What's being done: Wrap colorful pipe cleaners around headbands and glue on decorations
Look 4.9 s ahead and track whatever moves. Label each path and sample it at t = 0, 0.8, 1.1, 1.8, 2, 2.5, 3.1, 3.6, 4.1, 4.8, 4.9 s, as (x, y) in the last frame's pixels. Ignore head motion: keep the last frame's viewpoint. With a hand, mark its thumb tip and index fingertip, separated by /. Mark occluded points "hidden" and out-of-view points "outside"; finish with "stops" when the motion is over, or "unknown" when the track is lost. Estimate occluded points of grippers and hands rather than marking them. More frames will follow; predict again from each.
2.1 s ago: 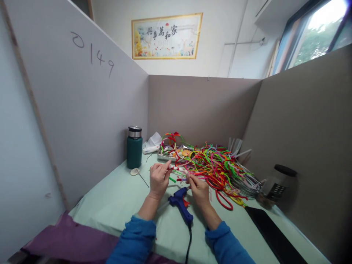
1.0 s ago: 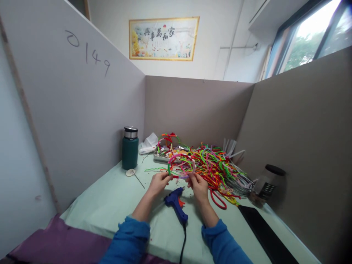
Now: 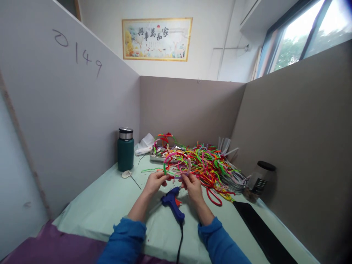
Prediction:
decorated multicolor headband: (177, 161) (172, 172) (173, 172) (177, 164) (177, 162) (178, 161) (179, 161) (178, 161) (174, 167) (173, 171) (173, 170)
left hand: (170, 175)/(171, 177) (164, 170)/(166, 165) (163, 170)/(166, 167) (168, 173)/(169, 174) (170, 175)/(171, 178) (169, 175)/(170, 178) (172, 177)/(172, 177) (172, 177)/(172, 176) (166, 170)/(163, 162) (164, 169)/(165, 166) (164, 169)/(165, 166)

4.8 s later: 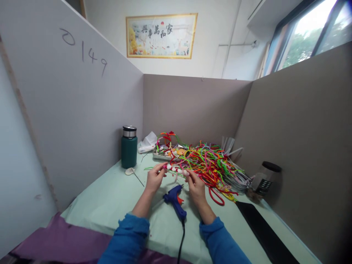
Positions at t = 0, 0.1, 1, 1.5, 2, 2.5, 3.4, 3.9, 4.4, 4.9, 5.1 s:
decorated multicolor headband: (176, 169) (176, 169) (178, 170) (165, 159) (170, 159) (163, 143) (162, 143) (162, 144) (163, 145) (163, 141) (163, 143)
left hand: (167, 168)/(168, 164) (167, 168)/(168, 164) (170, 170)/(172, 167) (156, 162)/(157, 163) (160, 160)/(161, 162) (151, 156)/(150, 153) (154, 165)/(156, 162) (156, 167)/(160, 164) (157, 171)/(162, 168) stops
right hand: (187, 175)/(185, 171) (188, 175)/(185, 171) (188, 176)/(186, 171) (190, 175)/(187, 171) (182, 169)/(181, 167) (171, 146)/(171, 150) (176, 147)/(174, 147) (174, 148)/(173, 150) (170, 145)/(172, 147) (171, 140)/(172, 143) (169, 142)/(171, 144)

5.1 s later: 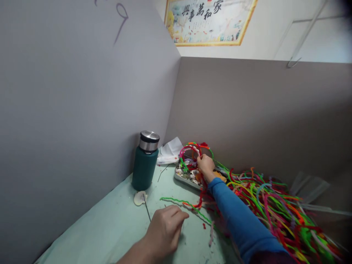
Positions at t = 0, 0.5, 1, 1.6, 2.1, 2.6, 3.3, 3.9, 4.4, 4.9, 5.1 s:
wavy green pipe cleaner: (185, 204) (185, 204) (185, 204) (185, 204) (204, 212) (208, 216) (212, 219) (189, 187) (178, 184) (183, 182) (166, 202)
pale pink pipe cleaner: hidden hidden hidden hidden hidden hidden outside outside outside (224, 260) (224, 256)
left hand: (180, 222)/(190, 219) (178, 218)/(187, 217) (172, 208)/(176, 207) (177, 204)/(177, 194) (184, 209)/(184, 207) (189, 215)/(190, 216) (223, 245)/(218, 226) (222, 241)/(213, 243) (220, 238)/(212, 241) (215, 244)/(220, 237) (215, 243)/(215, 238)
right hand: (199, 157)/(200, 159) (202, 161)/(201, 162) (221, 186)/(218, 189) (230, 238)/(225, 235) (246, 236)/(242, 234) (261, 250)/(252, 246) (233, 251)/(224, 248) (247, 245)/(236, 235) (221, 253)/(217, 255) (226, 247)/(222, 246) (226, 250)/(221, 249)

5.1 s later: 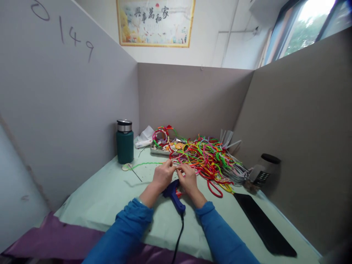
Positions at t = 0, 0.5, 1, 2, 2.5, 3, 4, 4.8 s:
blue hot glue gun: (174, 195) (174, 195) (176, 197) (161, 185) (115, 174) (115, 177) stops
wavy green pipe cleaner: (145, 164) (140, 180) (179, 158) hidden hidden hidden hidden hidden
pale pink pipe cleaner: (178, 172) (178, 170) (183, 186) (190, 188) (190, 187) (190, 188) (190, 186) (188, 183)
left hand: (173, 169)/(175, 169) (174, 169)/(173, 172) (175, 177)/(175, 178) (156, 197)/(152, 197) (116, 184)/(109, 188) (125, 184)/(117, 184) (179, 180)/(182, 178) (179, 171)/(180, 172)
right hand: (178, 169)/(176, 170) (178, 169)/(177, 171) (192, 166)/(191, 167) (193, 177)/(188, 178) (193, 177)/(188, 177) (193, 177)/(188, 177) (188, 175)/(190, 175) (181, 171)/(182, 169)

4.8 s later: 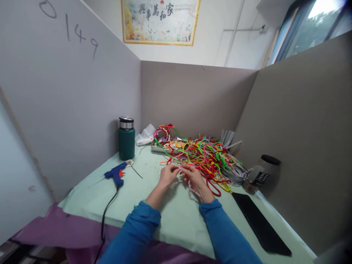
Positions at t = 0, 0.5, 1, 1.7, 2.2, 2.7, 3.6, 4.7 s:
pale pink pipe cleaner: (187, 180) (186, 172) (174, 166) (181, 154) (180, 158) (180, 157) (171, 159) (178, 157)
left hand: (179, 169)/(179, 170) (176, 166)/(177, 162) (173, 159)/(174, 163) (185, 150)/(184, 154) (187, 158)/(185, 162) (186, 157)/(183, 162) (185, 156)/(185, 160) (185, 159)/(183, 162)
right hand: (181, 169)/(182, 167) (183, 168)/(183, 173) (178, 175)/(177, 176) (184, 158)/(184, 160) (189, 160)/(188, 162) (188, 159)/(188, 162) (187, 159)/(188, 163) (185, 163)/(186, 165)

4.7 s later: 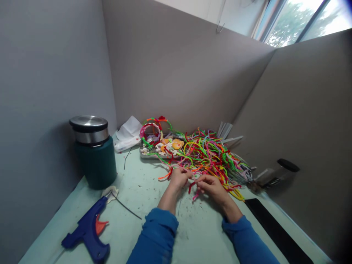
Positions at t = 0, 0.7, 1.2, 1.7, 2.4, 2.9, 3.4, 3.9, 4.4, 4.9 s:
pale pink pipe cleaner: (184, 170) (187, 169) (188, 171) (189, 170) (198, 180) (197, 192) (195, 200) (192, 200) (188, 202) (192, 214)
right hand: (198, 181)/(198, 181) (205, 179)/(200, 177) (197, 176)/(197, 180) (200, 178)/(197, 178) (207, 184)/(203, 184) (198, 195)/(198, 198) (199, 199)/(197, 198) (198, 201)/(199, 204) (203, 216)/(203, 215) (216, 241)/(213, 234)

